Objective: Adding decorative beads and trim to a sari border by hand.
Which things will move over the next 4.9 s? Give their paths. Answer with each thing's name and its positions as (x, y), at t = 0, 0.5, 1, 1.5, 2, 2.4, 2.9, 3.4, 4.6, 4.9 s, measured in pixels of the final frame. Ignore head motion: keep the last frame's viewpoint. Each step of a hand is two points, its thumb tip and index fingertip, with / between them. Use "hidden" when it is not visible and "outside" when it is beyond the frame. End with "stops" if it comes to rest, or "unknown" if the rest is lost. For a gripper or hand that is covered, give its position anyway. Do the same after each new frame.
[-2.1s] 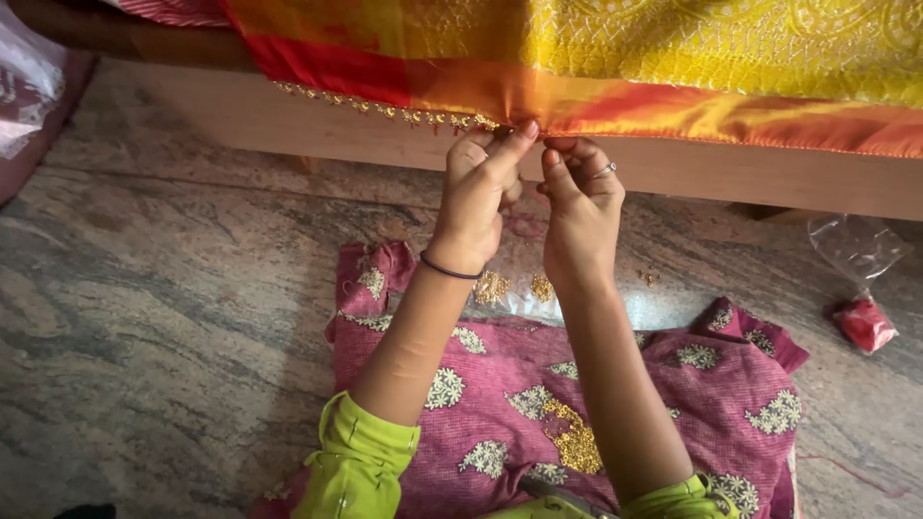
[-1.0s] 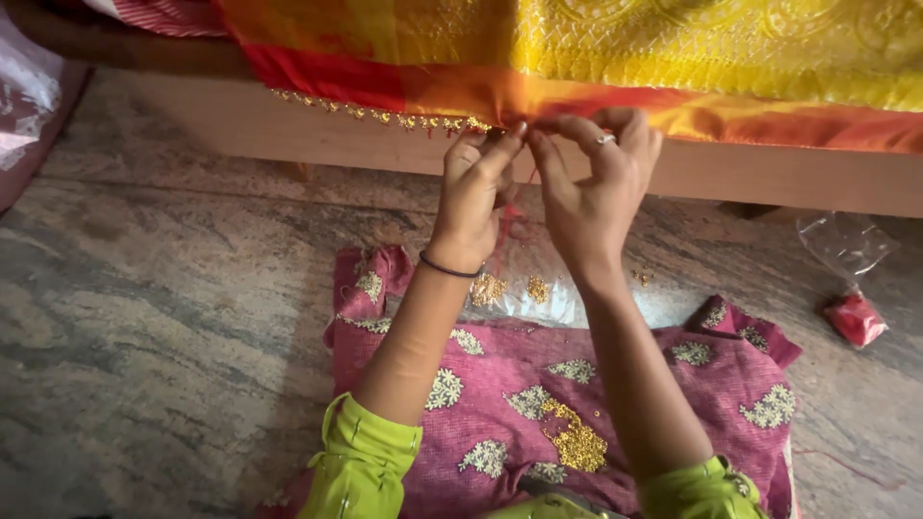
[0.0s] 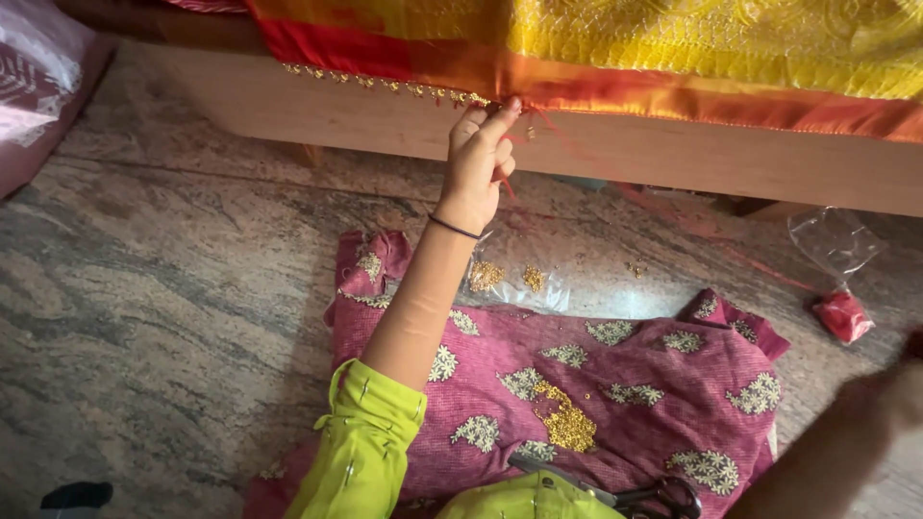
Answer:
red thread: (649, 205) (516, 129) (530, 169) (539, 191) (538, 144) (553, 132) (550, 133) (551, 131) (563, 166) (552, 159)
gold bead cluster: (529, 133) (510, 119) (533, 115) (533, 115) (531, 128) (526, 175) (524, 187) (546, 186) (610, 226) (588, 237)
left hand: (510, 104)/(503, 110) (496, 157)/(494, 151) (523, 132)/(537, 130) (522, 130)/(537, 129) (518, 147)/(522, 146) (522, 192)/(511, 188) (518, 200)/(507, 195) (528, 206)/(532, 195) (569, 254)/(554, 209) (569, 231)/(562, 217)
right hand: (905, 312)/(909, 301) (545, 138)/(544, 120) (525, 216)/(530, 207) (534, 281)/(541, 280) (595, 233)/(592, 224) (572, 167)/(573, 161) (550, 169)/(546, 157) (558, 175)/(556, 176) (633, 212)/(635, 201) (617, 217)/(616, 210)

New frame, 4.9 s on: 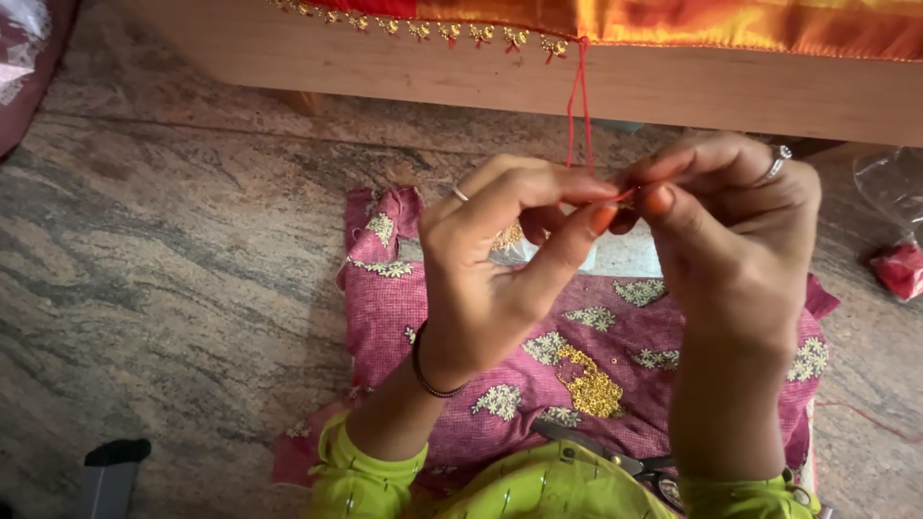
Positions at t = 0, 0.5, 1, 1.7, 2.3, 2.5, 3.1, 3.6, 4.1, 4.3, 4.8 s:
red thread: (581, 118) (561, 136) (564, 144) (600, 136) (581, 122) (576, 138) (586, 138) (589, 140) stops
sewing needle: hidden (553, 243) hidden hidden (684, 213) (709, 229) (699, 241) (697, 244) (697, 249) (708, 243) (683, 254)
gold bead cluster: (619, 212) (577, 230) (532, 210) (638, 197) (625, 202) (621, 203) (611, 207) (614, 214) (611, 218) (625, 213) (618, 222)
left hand: (601, 212)/(592, 196) (524, 225)/(527, 219) (488, 247)/(494, 237) (631, 259)/(623, 237) (626, 235)/(619, 239) (603, 231)/(596, 235) (613, 251)/(603, 248) (616, 258)/(603, 254) (621, 267)/(606, 257) (626, 270)/(610, 263) (630, 259)/(625, 241)
right hand: (657, 190)/(656, 180) (564, 245)/(580, 195) (636, 259)/(644, 256) (756, 262)/(738, 230) (684, 227)/(670, 219) (690, 248)/(684, 235) (701, 265)/(682, 254) (700, 269)/(678, 262) (702, 274)/(684, 266) (711, 269)/(693, 258) (702, 270)/(687, 255)

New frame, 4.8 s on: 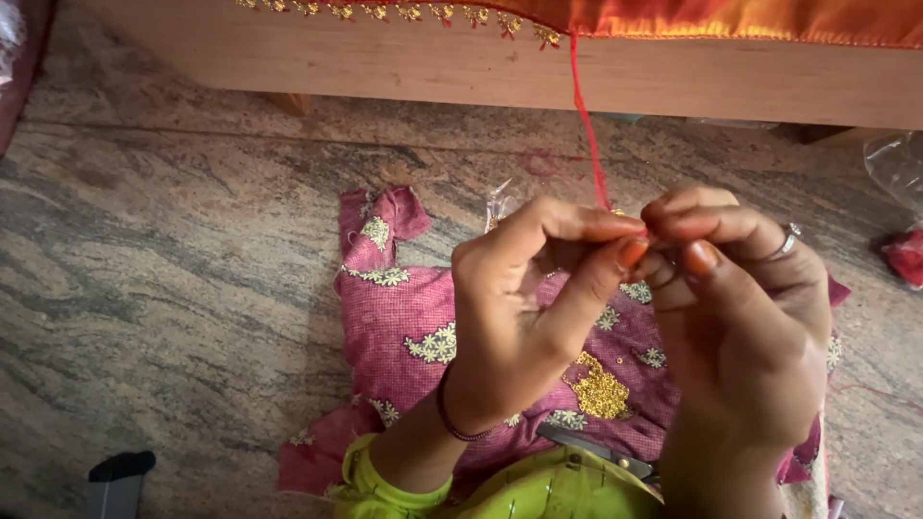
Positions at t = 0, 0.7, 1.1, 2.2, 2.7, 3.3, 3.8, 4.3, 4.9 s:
red thread: (587, 127) (576, 121) (571, 114) (579, 115) (591, 111) (569, 114) (581, 112) (562, 120) (587, 125)
sewing needle: (685, 242) (691, 215) (694, 211) hidden hidden hidden hidden (649, 167) (663, 168)
gold bead cluster: (616, 211) hidden hidden hidden hidden hidden hidden hidden (594, 185)
left hand: (630, 251)/(624, 231) (611, 221)/(612, 219) (613, 228)/(603, 231) (618, 221)/(603, 222) (621, 212)/(607, 215) (601, 215)/(591, 212) (606, 210)/(590, 212) (585, 211)/(575, 207) (601, 217)/(584, 217)
right hand: (705, 258)/(689, 243) (705, 242)/(700, 227) (699, 226)/(699, 192) (642, 243)/(644, 244) (642, 233)/(641, 217) (700, 210)/(689, 191) (611, 252)/(619, 231) (647, 234)/(632, 231) (625, 264)/(624, 247)

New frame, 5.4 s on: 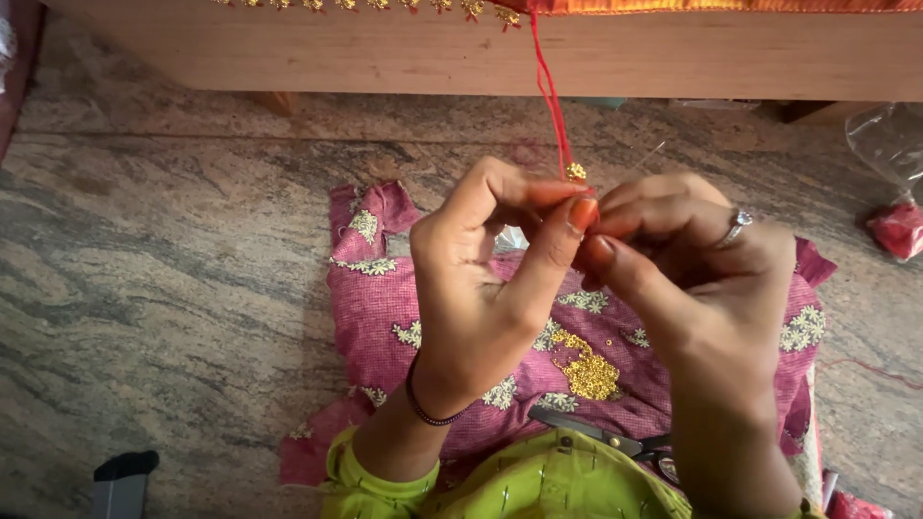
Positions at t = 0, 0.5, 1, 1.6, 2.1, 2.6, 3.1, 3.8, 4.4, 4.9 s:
red thread: (555, 110) (555, 118) (558, 126) (561, 133) (565, 140) (571, 140) (575, 142) (572, 143) (581, 148) (584, 148)
sewing needle: (648, 157) (647, 160) hidden hidden hidden hidden (666, 226) (667, 214) (651, 239) (637, 259)
gold bead cluster: (575, 172) (574, 166) (572, 172) (575, 186) (578, 191) (588, 193) (592, 193) (588, 189) (597, 201) (598, 200)
left hand: (584, 211)/(567, 214) (581, 211)/(566, 219) (570, 232)/(557, 228) (568, 247)/(555, 242) (562, 253)/(553, 247) (582, 262)/(568, 255) (583, 260)/(570, 253) (585, 261)/(570, 254) (582, 270)/(571, 257) (583, 274)/(570, 266)
right hand: (604, 247)/(606, 238) (640, 251)/(611, 250) (639, 273)/(625, 270) (642, 279)/(619, 277) (653, 285)/(622, 279) (619, 318)/(610, 298) (649, 304)/(621, 291) (631, 308)/(614, 296) (642, 307)/(618, 291) (646, 303)/(620, 296)

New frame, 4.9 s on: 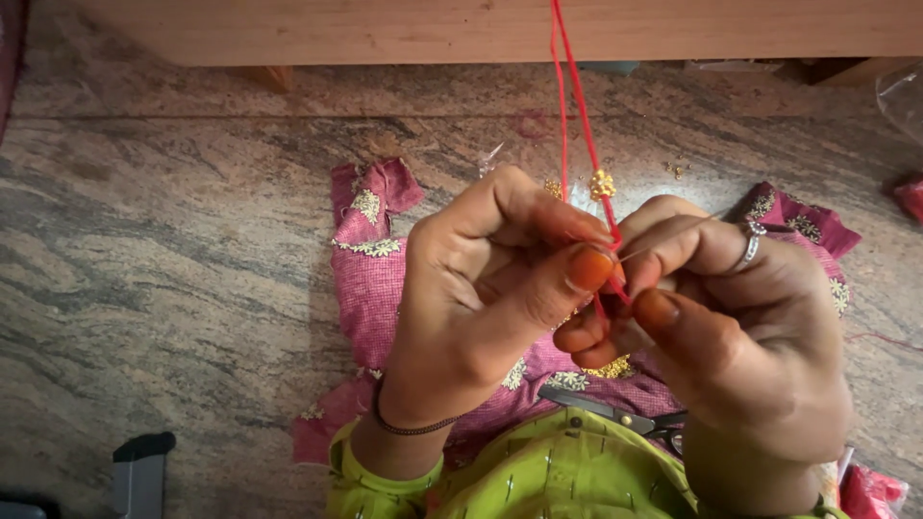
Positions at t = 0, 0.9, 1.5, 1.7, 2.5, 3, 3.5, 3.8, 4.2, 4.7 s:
red thread: (586, 127) (563, 107) (541, 78) (547, 76) (496, 71) (504, 79) (503, 75) (508, 75) stops
sewing needle: (645, 249) hidden hidden hidden (564, 151) (505, 196) (496, 210) (502, 208) (506, 206) (511, 220)
gold bead cluster: (601, 185) (589, 202) (536, 184) (547, 196) (472, 197) (486, 225) (481, 230) (489, 234) (491, 228) (499, 229)
left hand: (584, 269)/(571, 259) (582, 278)/(574, 265) (496, 215)/(489, 208) (487, 216)/(482, 203) (458, 235)/(454, 222) (449, 240)/(442, 222) (436, 233)/(435, 220) (440, 242)/(435, 232) (440, 235)/(436, 228) (454, 247)/(451, 235)
right hand: (654, 297)/(626, 289) (667, 277)/(662, 258) (607, 157)/(612, 137) (587, 147)/(591, 142) (573, 151)/(571, 146) (529, 165)/(518, 163) (521, 173)/(505, 173) (524, 171)/(513, 173) (524, 169)/(523, 174) (537, 186)/(535, 194)

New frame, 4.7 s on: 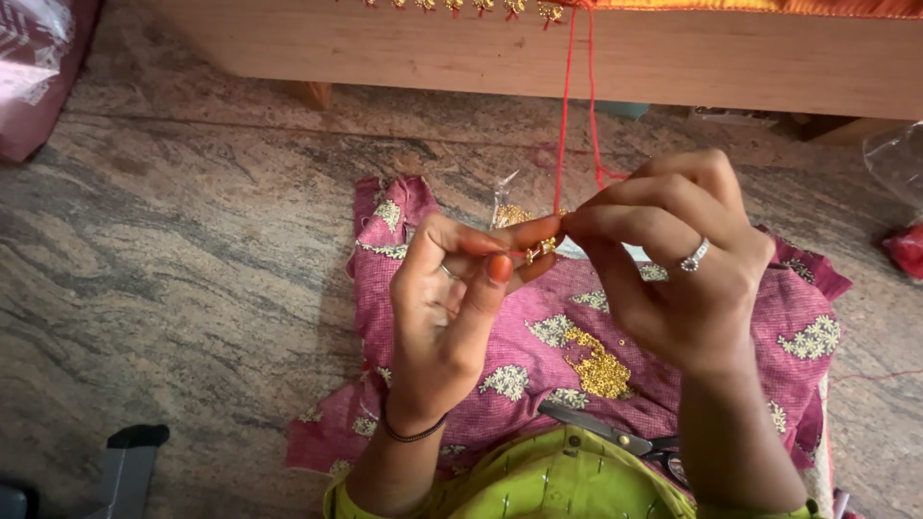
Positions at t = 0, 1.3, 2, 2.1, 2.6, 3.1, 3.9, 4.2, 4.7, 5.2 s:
red thread: (568, 118) (578, 137) (541, 164) (529, 171) (534, 139) (550, 148) (563, 138) (543, 130) (492, 190) (522, 118)
gold bead cluster: (542, 248) (546, 257) (516, 234) (512, 229) (510, 218) (526, 222) (551, 229) (528, 199) (522, 46) (544, 48)
left hand: (502, 260)/(498, 251) (517, 253)/(509, 245) (505, 203)/(507, 195) (492, 195)/(493, 190) (463, 212)/(470, 206) (502, 265)/(505, 260) (504, 263)/(511, 259) (519, 212)/(526, 209) (518, 65)/(509, 78) (522, 102)/(519, 111)
right hand: (577, 214)/(578, 219) (592, 245)/(595, 252) (501, 410)/(495, 407) (504, 410)/(504, 414) (517, 260)/(502, 240) (533, 270)/(519, 262) (550, 270)/(534, 268) (512, 330)/(497, 332) (505, 357)/(491, 355) (588, 76)/(569, 62)

